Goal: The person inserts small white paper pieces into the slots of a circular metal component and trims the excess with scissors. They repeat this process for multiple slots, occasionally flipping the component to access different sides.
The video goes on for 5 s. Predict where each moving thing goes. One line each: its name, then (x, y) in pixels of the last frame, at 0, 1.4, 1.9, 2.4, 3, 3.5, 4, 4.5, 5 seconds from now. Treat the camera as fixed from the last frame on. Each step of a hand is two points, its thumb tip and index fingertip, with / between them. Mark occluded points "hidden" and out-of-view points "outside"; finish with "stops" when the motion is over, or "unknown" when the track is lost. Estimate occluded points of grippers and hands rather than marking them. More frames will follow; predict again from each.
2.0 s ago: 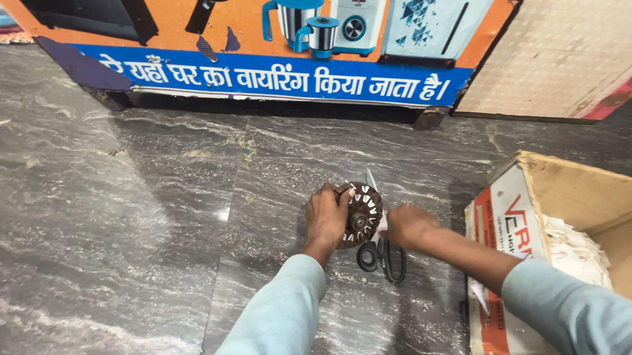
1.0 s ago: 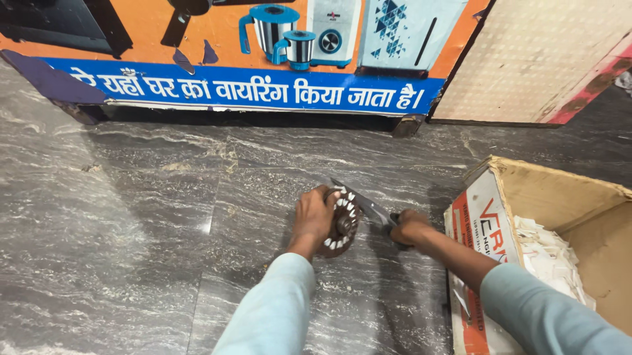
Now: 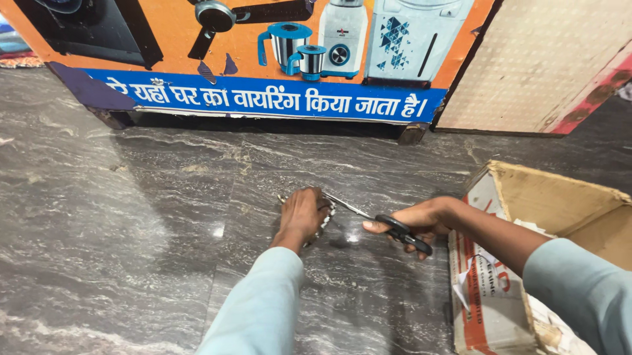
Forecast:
round slotted metal stator with white paper inserts: (313, 217) (304, 212) (306, 212) (301, 213) (297, 215) (293, 216) (294, 215) (294, 213) (297, 218)
black-handled scissors: (376, 220) (362, 236) (369, 236) (362, 229) (367, 231) (359, 226) (361, 227) (361, 225) (368, 240)
left hand: (328, 211)/(321, 203) (318, 210)/(306, 205) (321, 209)/(310, 206) (316, 205)/(303, 203) (314, 202)/(305, 197) (308, 203)/(295, 197) (310, 206)/(301, 200) (311, 205)/(297, 194) (318, 208)/(305, 192)
right hand: (366, 222)/(395, 241) (352, 245)/(378, 247) (358, 249)/(389, 261) (354, 246)/(375, 242) (356, 245)/(380, 252) (352, 245)/(378, 253) (356, 249)/(377, 251) (367, 249)/(377, 251) (370, 261)/(383, 264)

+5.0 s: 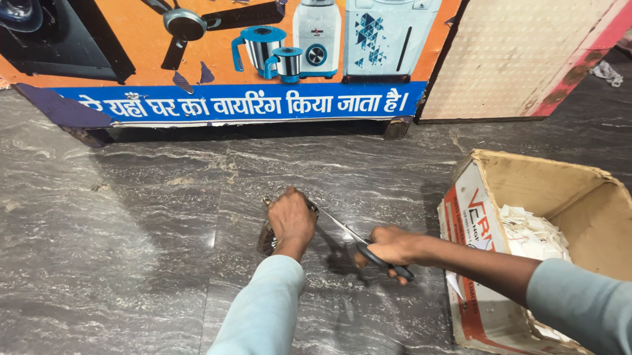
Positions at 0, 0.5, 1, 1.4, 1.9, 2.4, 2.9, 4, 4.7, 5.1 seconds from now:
round slotted metal stator with white paper inserts: (286, 224) (295, 228) (294, 227) (292, 227) (294, 226) (294, 224) (287, 222) (276, 224) (273, 224) (269, 227)
black-handled scissors: (358, 241) (368, 245) (366, 245) (366, 246) (375, 247) (369, 254) (372, 248) (371, 264) stops
left hand: (307, 212)/(292, 197) (318, 215)/(301, 201) (313, 210)/(302, 197) (312, 214)/(300, 199) (315, 214)/(307, 202) (313, 214)/(306, 202) (308, 210)/(299, 203) (288, 219)/(279, 202) (283, 220)/(278, 206) (276, 226)/(272, 207)
right hand: (362, 262)/(376, 264) (369, 269)/(382, 272) (368, 266)/(377, 268) (370, 267)/(377, 266) (381, 270)/(388, 269) (372, 276)/(379, 275) (388, 271)/(392, 260) (295, 212)/(288, 203) (294, 212)/(285, 205) (287, 213)/(277, 204)

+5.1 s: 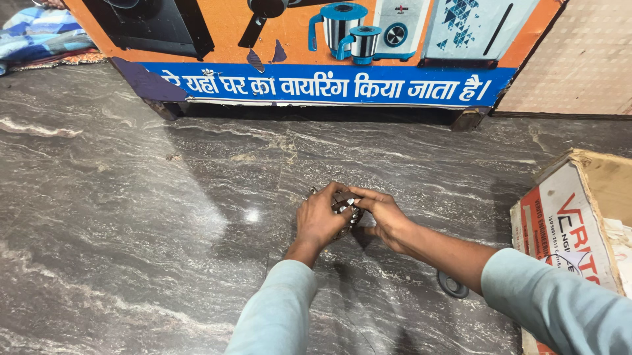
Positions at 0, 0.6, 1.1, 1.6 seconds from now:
round slotted metal stator with white paper inserts: (340, 212) (336, 218) (358, 233) (387, 245)
left hand: (349, 212)/(345, 192) (338, 209)/(328, 196) (357, 217)/(347, 201) (397, 228)/(394, 211)
right hand: (359, 200)/(348, 190) (346, 207)/(343, 194) (367, 211)/(366, 205) (406, 227)/(402, 219)

